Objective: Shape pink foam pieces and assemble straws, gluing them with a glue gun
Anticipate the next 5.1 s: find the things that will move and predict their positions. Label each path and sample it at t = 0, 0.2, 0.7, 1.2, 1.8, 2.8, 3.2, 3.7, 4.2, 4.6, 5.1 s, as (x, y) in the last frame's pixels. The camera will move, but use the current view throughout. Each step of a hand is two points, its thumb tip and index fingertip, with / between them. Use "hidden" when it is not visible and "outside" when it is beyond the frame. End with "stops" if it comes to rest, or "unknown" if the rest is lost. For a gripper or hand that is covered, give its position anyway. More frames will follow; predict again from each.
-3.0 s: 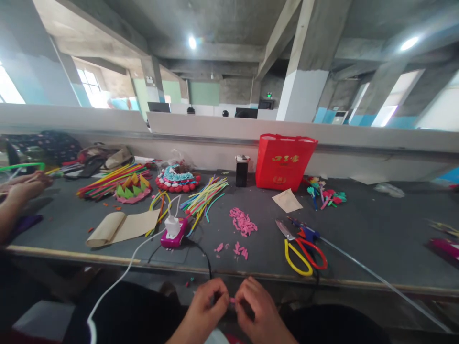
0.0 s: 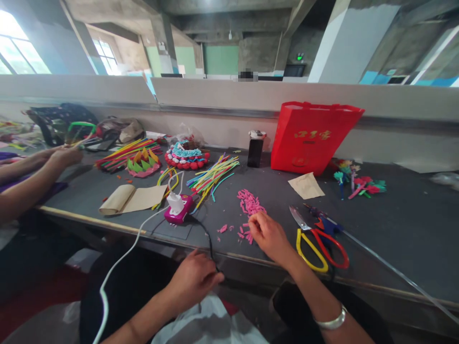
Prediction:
small pink piece: hidden hidden (229, 227) (234, 228) (237, 228) (233, 233) (213, 230) (236, 235) (258, 209) hidden hidden
left hand: (222, 275)/(212, 282) (228, 261)/(223, 260) (223, 226)/(224, 231) (231, 228)/(233, 234) (226, 235)/(225, 243) (229, 237)/(230, 244) (210, 231)/(208, 238) (235, 235)/(234, 240) (240, 235)/(242, 230) (228, 249)/(235, 243) (213, 281)/(225, 280)
right hand: (253, 221)/(251, 225) (261, 208)/(260, 211) (249, 221)/(242, 219) (238, 229)/(236, 231) (245, 224)/(242, 227) (238, 236)/(236, 239) (235, 259)/(241, 263) (243, 233)/(240, 237) (262, 213)/(255, 208) (243, 231)/(239, 230) (238, 244)/(237, 243)

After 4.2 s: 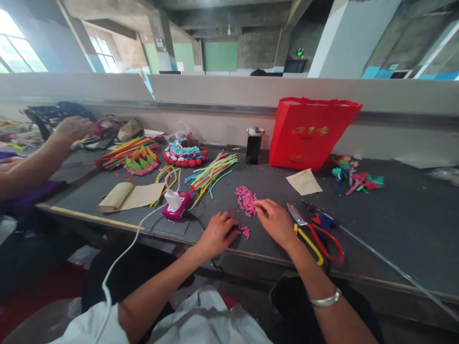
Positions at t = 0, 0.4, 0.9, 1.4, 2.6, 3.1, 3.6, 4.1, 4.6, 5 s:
small pink piece: hidden hidden hidden (235, 237) (232, 250) (234, 250) (233, 247) (241, 234) (255, 214) hidden
left hand: (236, 230)/(239, 226) (224, 244)/(231, 238) (210, 275)/(221, 274) (228, 240)/(234, 236) (227, 247)/(227, 256) (231, 247)/(230, 258) (228, 246)/(228, 251) (225, 250)/(225, 256) (235, 228)/(241, 224) (239, 248)/(238, 231)
right hand: (259, 209)/(252, 204) (239, 227)/(235, 226) (235, 239)/(234, 238) (239, 246)/(236, 236) (241, 248)/(239, 254) (239, 247)/(238, 254) (240, 245)/(240, 251) (248, 232)/(247, 237) (260, 217)/(255, 215) (256, 220)/(250, 219)

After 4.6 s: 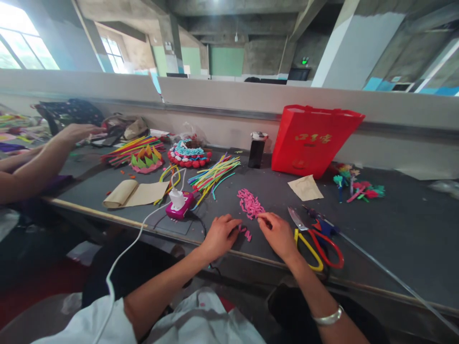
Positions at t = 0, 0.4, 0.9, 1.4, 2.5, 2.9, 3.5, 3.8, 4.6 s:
small pink piece: hidden hidden (229, 245) (232, 249) (234, 234) (255, 203) hidden hidden hidden
left hand: (237, 230)/(243, 226) (241, 250)/(240, 233) (224, 252)/(232, 246) (232, 253)/(235, 254) (232, 239)/(231, 245) (230, 225)/(228, 235) (241, 224)/(241, 228) (238, 218)/(239, 223) (235, 223)/(231, 233)
right hand: (262, 220)/(257, 218) (258, 223)/(252, 222) (243, 241)/(237, 240) (237, 253)/(230, 245) (237, 234)/(238, 242) (255, 204)/(255, 210) (255, 218)/(253, 222) (245, 221)/(242, 226) (240, 227)/(236, 231)

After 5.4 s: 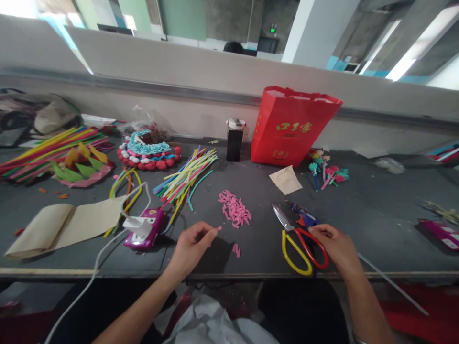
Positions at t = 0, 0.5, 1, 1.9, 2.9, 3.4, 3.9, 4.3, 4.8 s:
small pink piece: (218, 229) (228, 220) hidden hidden hidden hidden hidden hidden hidden
small pink piece: hidden hidden hidden (230, 256) (230, 256) (226, 251) (242, 224) hidden hidden
left hand: (216, 231)/(212, 240) (226, 222)/(223, 229) (218, 226)/(219, 230) (227, 237)/(225, 245) (213, 240)/(211, 248) (222, 251)/(223, 253) (204, 240)/(205, 251) (206, 244)/(206, 253) (195, 246)/(198, 246)
right hand: (310, 229)/(312, 232) (310, 228)/(314, 233) (253, 251)/(253, 251) (244, 245)/(242, 250) (246, 220)/(240, 219) (230, 250)/(230, 257) (241, 226)/(241, 227) (226, 208)/(225, 192) (220, 229)/(222, 212)

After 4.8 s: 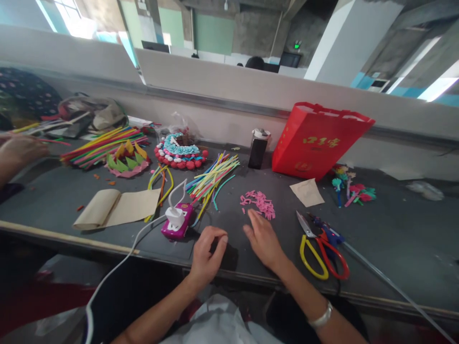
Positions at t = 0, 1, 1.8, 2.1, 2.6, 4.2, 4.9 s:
mint green pipe cleaner: hidden hidden hidden hidden hidden (240, 166) (271, 191)
left hand: (225, 238)/(227, 240) (197, 278)/(209, 265) (213, 282)/(223, 277) (230, 204)/(233, 199) (217, 183)/(218, 182) (224, 178)/(223, 180) (219, 175)/(217, 174)
right hand: (244, 228)/(246, 212) (221, 298)/(213, 264) (226, 304)/(217, 286) (248, 240)/(241, 235) (262, 248)/(253, 247) (234, 162)/(235, 163) (270, 185)/(264, 186)

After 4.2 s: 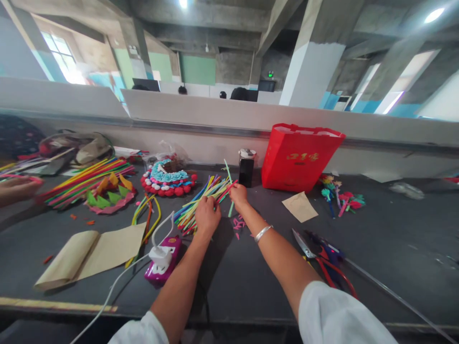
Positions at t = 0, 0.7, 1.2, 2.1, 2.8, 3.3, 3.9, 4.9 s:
pale pink pipe cleaner: hidden hidden hidden hidden (198, 131) (232, 236) (246, 268) (243, 261)
mint green pipe cleaner: (232, 188) (265, 215) (249, 221) (247, 222) (248, 223) (232, 229) (214, 236) (214, 236)
left hand: (216, 203)/(215, 205) (210, 201)/(209, 200) (219, 213)/(217, 210) (223, 192)/(219, 188) (202, 151)/(202, 150) (235, 225)/(234, 227) (253, 259)/(253, 261) (249, 255)/(249, 255)
right hand: (224, 185)/(226, 185) (262, 207)/(257, 208) (246, 217)/(240, 218) (244, 217)/(238, 221) (243, 216)/(239, 221) (245, 212)/(237, 214) (267, 239)/(264, 242) (259, 271)/(253, 270)

